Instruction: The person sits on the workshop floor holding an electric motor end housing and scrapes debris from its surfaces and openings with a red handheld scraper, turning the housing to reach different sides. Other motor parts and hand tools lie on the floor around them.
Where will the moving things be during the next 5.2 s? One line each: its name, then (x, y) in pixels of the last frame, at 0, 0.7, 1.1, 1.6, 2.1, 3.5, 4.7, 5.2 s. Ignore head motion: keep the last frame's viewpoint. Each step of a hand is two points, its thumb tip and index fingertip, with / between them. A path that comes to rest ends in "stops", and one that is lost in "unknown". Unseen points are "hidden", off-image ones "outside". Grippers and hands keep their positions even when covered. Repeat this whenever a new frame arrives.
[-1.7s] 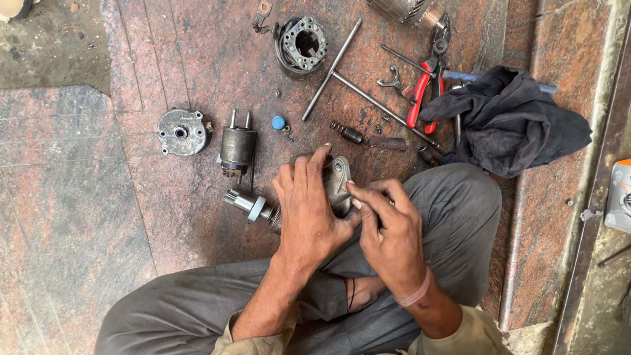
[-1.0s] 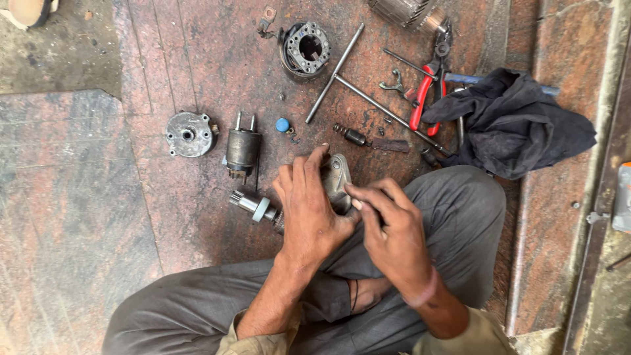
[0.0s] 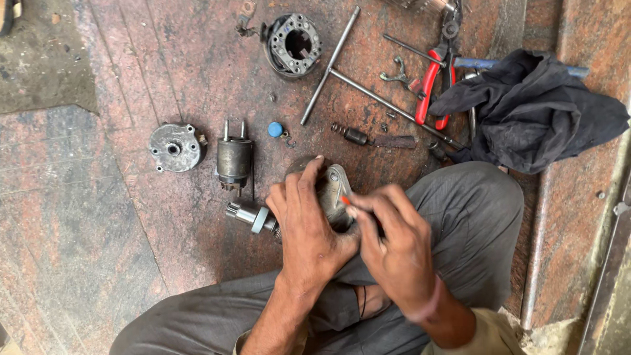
small red scraper: (362, 212) (364, 214) (359, 205) (359, 209) (399, 190) (376, 196) (381, 179) (384, 180)
left hand: (356, 209)/(317, 157) (359, 211)/(315, 157) (351, 204)/(314, 156) (354, 208)/(312, 157) (359, 221)/(311, 164) (306, 165)/(308, 155) (305, 157)/(309, 145) (306, 159)/(310, 147)
right hand: (359, 207)/(355, 196) (361, 213)/(357, 200) (354, 202)/(352, 192) (356, 208)/(351, 195) (386, 195)/(381, 184) (355, 190)/(350, 183) (365, 172)/(358, 169) (366, 172)/(361, 171)

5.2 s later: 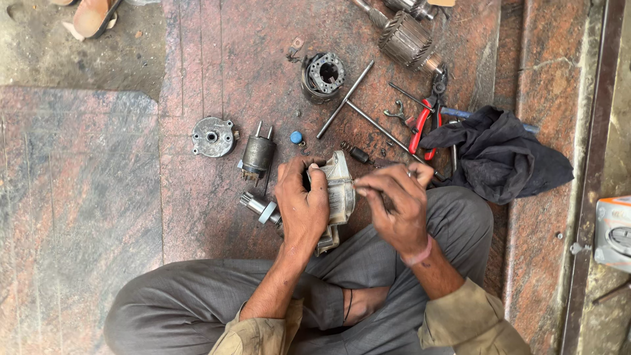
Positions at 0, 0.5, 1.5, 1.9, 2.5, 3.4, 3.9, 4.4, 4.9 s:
small red scraper: (378, 194) (377, 192) (379, 198) (379, 195) (379, 194) (384, 197) (382, 200) (381, 212) (380, 202)

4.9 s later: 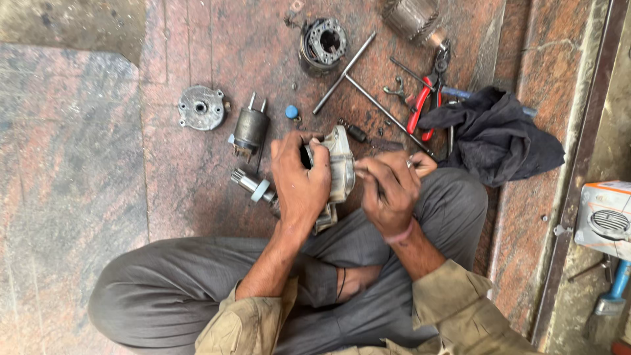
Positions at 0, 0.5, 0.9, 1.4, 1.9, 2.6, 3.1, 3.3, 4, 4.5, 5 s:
silver motor end housing: (336, 175) (338, 173) (337, 173) (339, 173) (338, 172) (332, 165) (334, 157) (332, 156) (339, 155) stops
small red scraper: (376, 182) (377, 184) (376, 172) (379, 180) (368, 196) (370, 180) (378, 163) (379, 159) (384, 152) (385, 155) (384, 150)
left hand: (315, 146)/(316, 142) (316, 144)/(314, 141) (316, 145)/(314, 142) (317, 142)/(316, 139) (317, 140)/(315, 136) (340, 149)/(317, 128) (340, 128)/(315, 123) (333, 121)/(316, 119) (341, 113)/(321, 117) stops
right hand: (366, 173)/(360, 169) (367, 172)/(362, 168) (367, 168)/(363, 163) (369, 165)/(364, 160) (364, 179)/(357, 177) (356, 169)/(357, 166) (363, 155)/(363, 150) (365, 150)/(364, 144) (369, 142)/(366, 137) stops

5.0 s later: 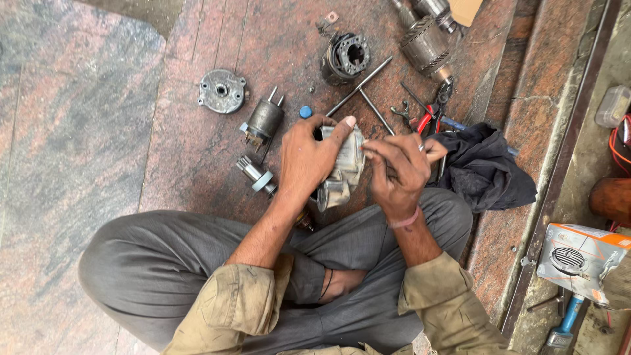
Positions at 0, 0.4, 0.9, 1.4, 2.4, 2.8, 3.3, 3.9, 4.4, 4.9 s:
small red scraper: (385, 163) (389, 156) (388, 159) (386, 170) (378, 161) (382, 157) (382, 161) (382, 161) (383, 156) (377, 175)
right hand: (369, 152)/(368, 149) (375, 144)/(374, 139) (371, 149)/(375, 144) (371, 159)/(368, 154) (363, 149)/(364, 142) (366, 146)/(363, 141) (371, 151)/(366, 145) (369, 151)/(366, 144) (372, 150)/(368, 144) (362, 163)/(365, 156)

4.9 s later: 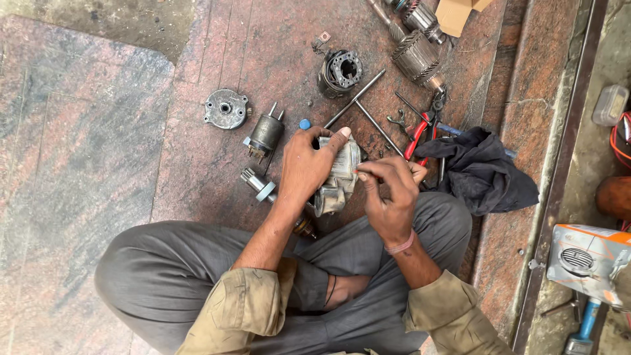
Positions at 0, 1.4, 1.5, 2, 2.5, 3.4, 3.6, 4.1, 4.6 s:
small red scraper: (376, 181) (362, 165) (362, 168) (363, 167) (362, 170) (364, 162) (362, 176) stops
left hand: (345, 133)/(329, 136) (321, 170)/(325, 149) (321, 169)/(326, 150) (321, 170)/(328, 152) (323, 168)/(328, 149) stops
right hand: (361, 170)/(364, 164) (350, 160)/(347, 150) (351, 162)/(347, 151) (353, 160)/(347, 152) (351, 159)/(348, 152) (354, 157)/(350, 148) (353, 164)/(350, 155) stops

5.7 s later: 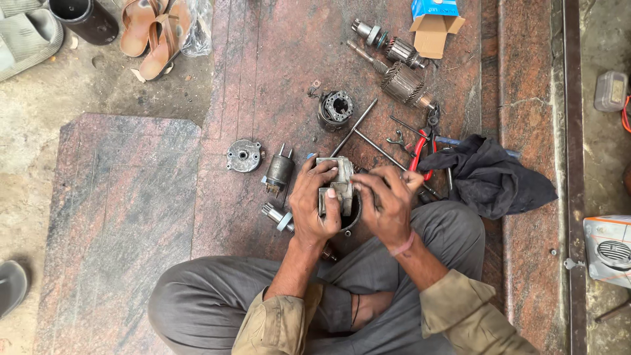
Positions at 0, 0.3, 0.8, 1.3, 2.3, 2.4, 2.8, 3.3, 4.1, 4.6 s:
small red scraper: (371, 191) (368, 189) (368, 186) (367, 192) (374, 187) (373, 182) (371, 178) (375, 184) (377, 186) (378, 190)
right hand: (360, 185)/(355, 178) (359, 183)/(354, 176) (360, 179)/(354, 171) (361, 185)/(354, 175) (365, 180)/(358, 170) (365, 177)/(357, 168) (363, 171)/(357, 164) (364, 178)/(358, 170) (359, 185)/(364, 180) (363, 189)/(365, 185)

